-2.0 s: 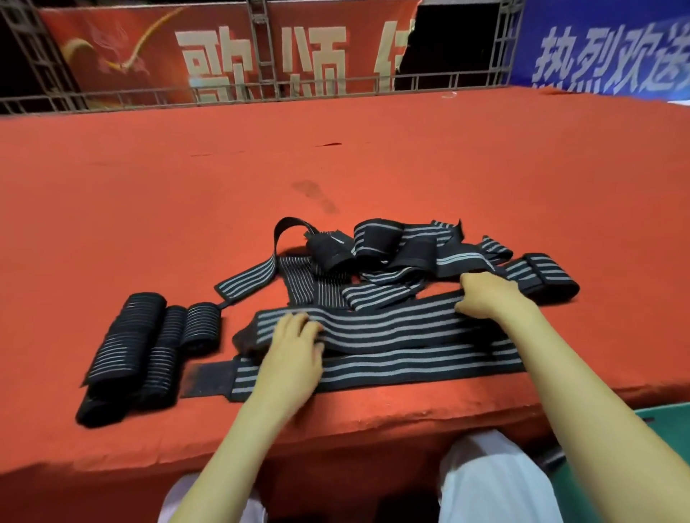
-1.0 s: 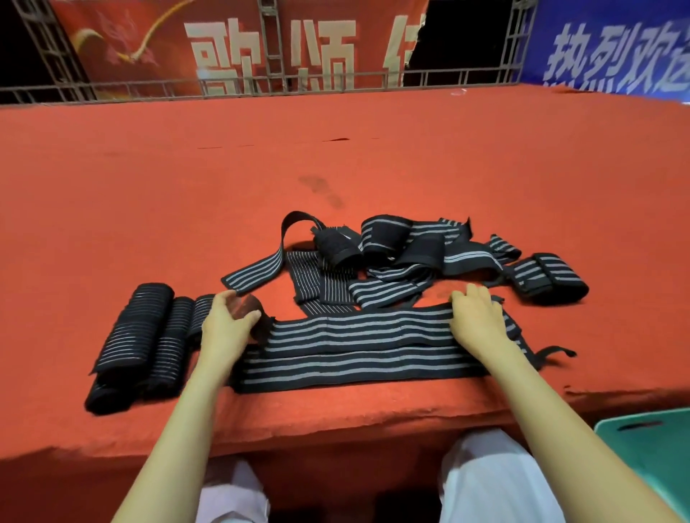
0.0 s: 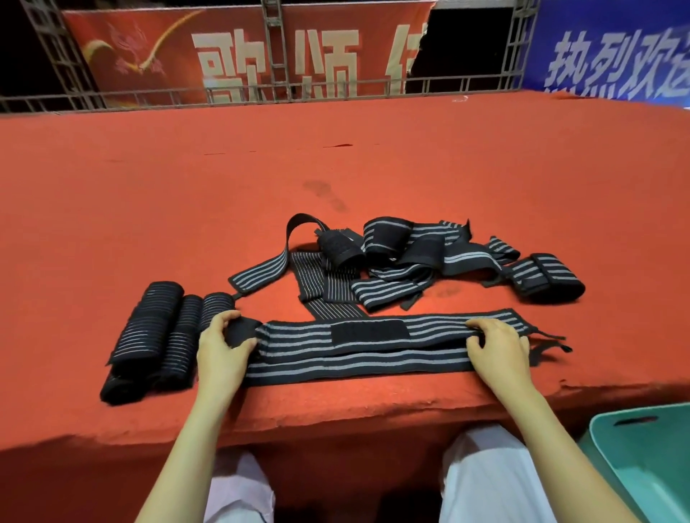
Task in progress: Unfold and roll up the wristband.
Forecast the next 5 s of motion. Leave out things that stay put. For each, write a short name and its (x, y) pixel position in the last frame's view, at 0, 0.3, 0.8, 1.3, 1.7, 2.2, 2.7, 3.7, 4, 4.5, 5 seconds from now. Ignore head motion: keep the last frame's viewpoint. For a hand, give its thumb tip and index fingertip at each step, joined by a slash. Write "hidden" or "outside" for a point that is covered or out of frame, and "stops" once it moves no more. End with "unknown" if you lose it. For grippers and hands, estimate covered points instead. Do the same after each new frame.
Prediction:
black wristband with grey stripes: (377, 334) (375, 331) (373, 313) (368, 318) (372, 316) (391, 316) stops
black wristband with grey stripes: (387, 237) (387, 237) (387, 237) (387, 237) (387, 237) (387, 237) (386, 222) (379, 264) (363, 268) (362, 268) (375, 239)
left hand: (254, 341)/(245, 316) (258, 341)/(251, 315) (254, 333)/(247, 298) (247, 313)/(245, 308) (326, 318)/(320, 312) (330, 268)/(327, 258) (363, 276)/(355, 266) (335, 263)/(324, 249) (432, 263)/(414, 233) (418, 243)/(418, 240) (370, 224)/(371, 224)
right hand: (474, 339)/(468, 325) (469, 323)/(462, 316) (471, 306)/(467, 305) (449, 290)/(457, 289) (394, 307)/(394, 306) (366, 257)/(364, 243) (381, 202)/(386, 199) (432, 236)/(434, 232) (439, 231)/(430, 235) (443, 223)/(433, 224) (441, 230)/(443, 221)

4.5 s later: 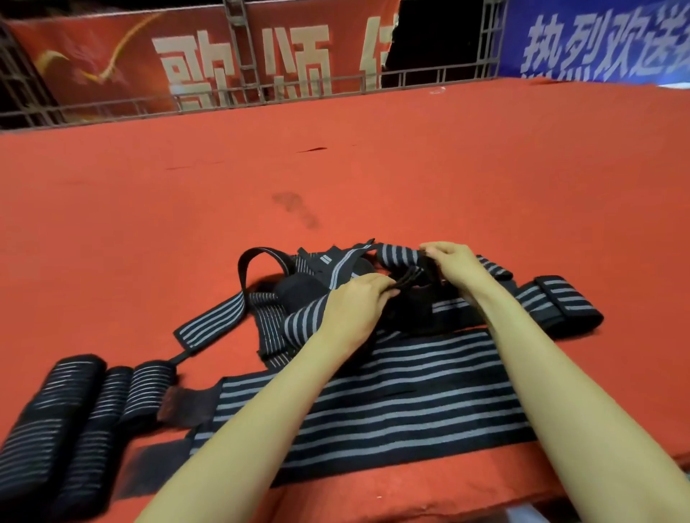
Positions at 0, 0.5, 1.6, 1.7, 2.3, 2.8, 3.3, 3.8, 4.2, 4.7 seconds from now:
black wristband with grey stripes: (334, 307) (343, 278) (326, 379) (319, 395) (325, 387) (331, 405) (344, 404) (355, 402) (353, 404) (351, 380)
left hand: (397, 282)/(397, 275) (333, 264)/(336, 262) (240, 369)/(245, 366) (214, 395)/(213, 402) (180, 411)/(181, 403) (171, 430)/(160, 434) (183, 432)/(173, 432) (202, 429)/(186, 431) (159, 409)/(163, 419) (177, 402)/(177, 400)
right hand: (427, 248)/(415, 249) (425, 255)/(426, 242) (324, 353)/(321, 328) (328, 393)/(330, 353) (378, 364)/(397, 366) (380, 381)/(401, 371) (413, 366)/(439, 348) (430, 330)/(448, 335) (372, 439)/(369, 375) (376, 398)/(368, 354)

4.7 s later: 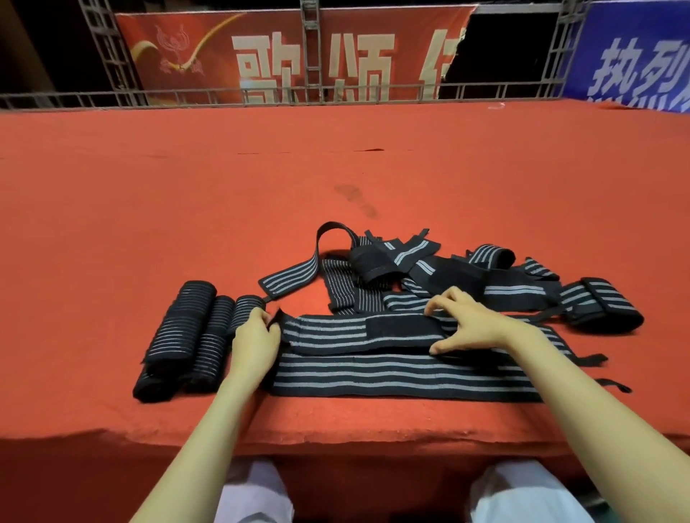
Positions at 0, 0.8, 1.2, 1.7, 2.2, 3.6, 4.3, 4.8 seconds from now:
black wristband with grey stripes: (414, 327) (407, 333) (412, 334) (413, 329) (409, 331) (416, 336) (440, 338) (442, 338)
black wristband with grey stripes: (410, 332) (412, 335) (415, 336) (412, 330) (408, 330) (416, 335) (440, 338) (442, 338)
left hand: (273, 325)/(271, 324) (259, 316)/(257, 311) (261, 325)/(263, 313) (267, 305)/(263, 310) (306, 304)/(309, 304) (280, 313)/(288, 320) (313, 337)/(321, 327) (326, 331)/(301, 324)
right hand: (430, 350)/(425, 316) (342, 344)/(336, 315) (322, 332)/(334, 321) (322, 313)/(325, 302) (350, 309)/(344, 306) (309, 357)/(300, 335) (376, 340)/(369, 324) (376, 350)/(374, 328)

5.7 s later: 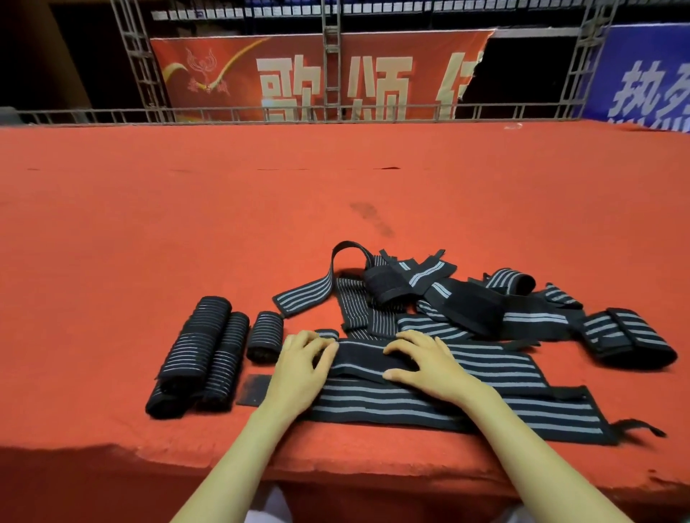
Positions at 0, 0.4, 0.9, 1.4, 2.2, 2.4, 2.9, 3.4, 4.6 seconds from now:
black wristband with grey stripes: (394, 361) (391, 360) (390, 358) (407, 356) (355, 357) (359, 357) (374, 359) (369, 354) (367, 342)
black wristband with grey stripes: (394, 361) (391, 360) (390, 358) (407, 356) (355, 357) (359, 357) (374, 359) (369, 354) (367, 342)
left hand: (337, 344)/(337, 344) (333, 357)/(330, 346) (340, 354)/(325, 333) (368, 353)/(383, 336) (322, 347)/(300, 329) (332, 358)/(325, 332) (356, 358)/(358, 336) (359, 352)/(337, 337) (378, 349)/(348, 323)
right hand: (382, 374)/(382, 352) (400, 377)/(390, 340) (410, 370)/(403, 340) (433, 373)/(429, 343) (385, 387)/(382, 355) (393, 382)/(387, 353) (420, 389)/(415, 353) (424, 381)/(419, 351) (402, 356)/(399, 346)

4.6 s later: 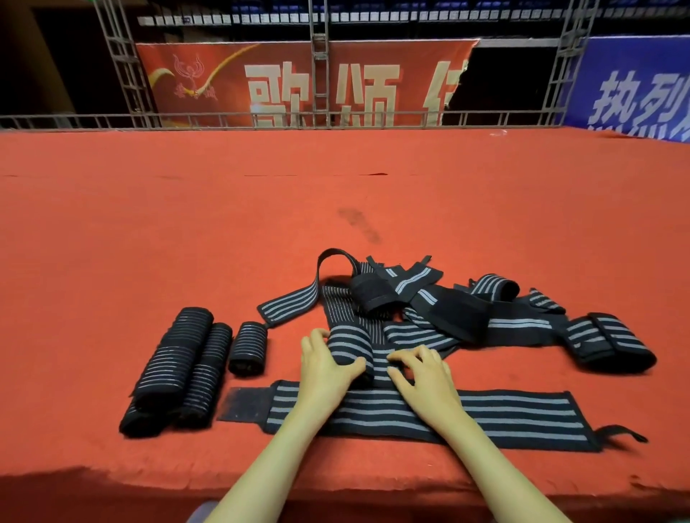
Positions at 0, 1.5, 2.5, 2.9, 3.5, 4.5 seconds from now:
black wristband with grey stripes: (354, 352) (411, 357) (630, 382) (643, 392) (635, 389) (653, 389)
black wristband with grey stripes: (354, 352) (411, 357) (630, 382) (643, 392) (635, 389) (653, 389)
left hand: (364, 359)/(334, 332) (410, 379)/(400, 337) (622, 369)/(621, 376) (642, 375)/(636, 381) (624, 385)/(624, 366) (385, 304)/(364, 268)
right hand: (388, 365)/(385, 355) (415, 389)/(422, 329) (635, 363)/(621, 371) (649, 365)/(658, 391) (654, 376)/(650, 367) (401, 321)/(409, 298)

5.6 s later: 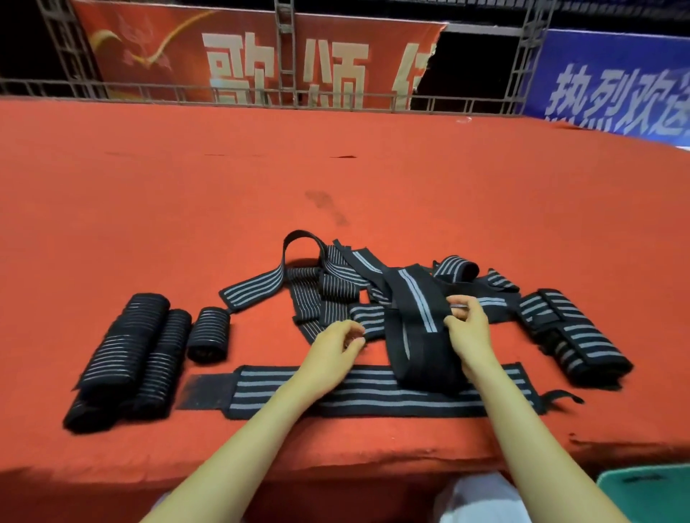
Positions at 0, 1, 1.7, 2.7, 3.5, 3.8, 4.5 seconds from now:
black wristband with double centre stripe: (420, 324) (415, 313) (372, 357) (359, 354) (366, 361) (371, 367) (373, 372)
left hand: (364, 337)/(367, 325) (385, 294)/(390, 282) (294, 315)/(253, 276) (234, 369)/(226, 333) (243, 376)/(232, 346) (249, 378)/(233, 349) (308, 376)/(306, 371)
right hand: (449, 321)/(444, 300) (431, 281)/(425, 281) (404, 293)/(418, 278) (481, 331)/(483, 328) (366, 373)/(374, 334) (385, 385)/(388, 342) (403, 356)/(410, 328)

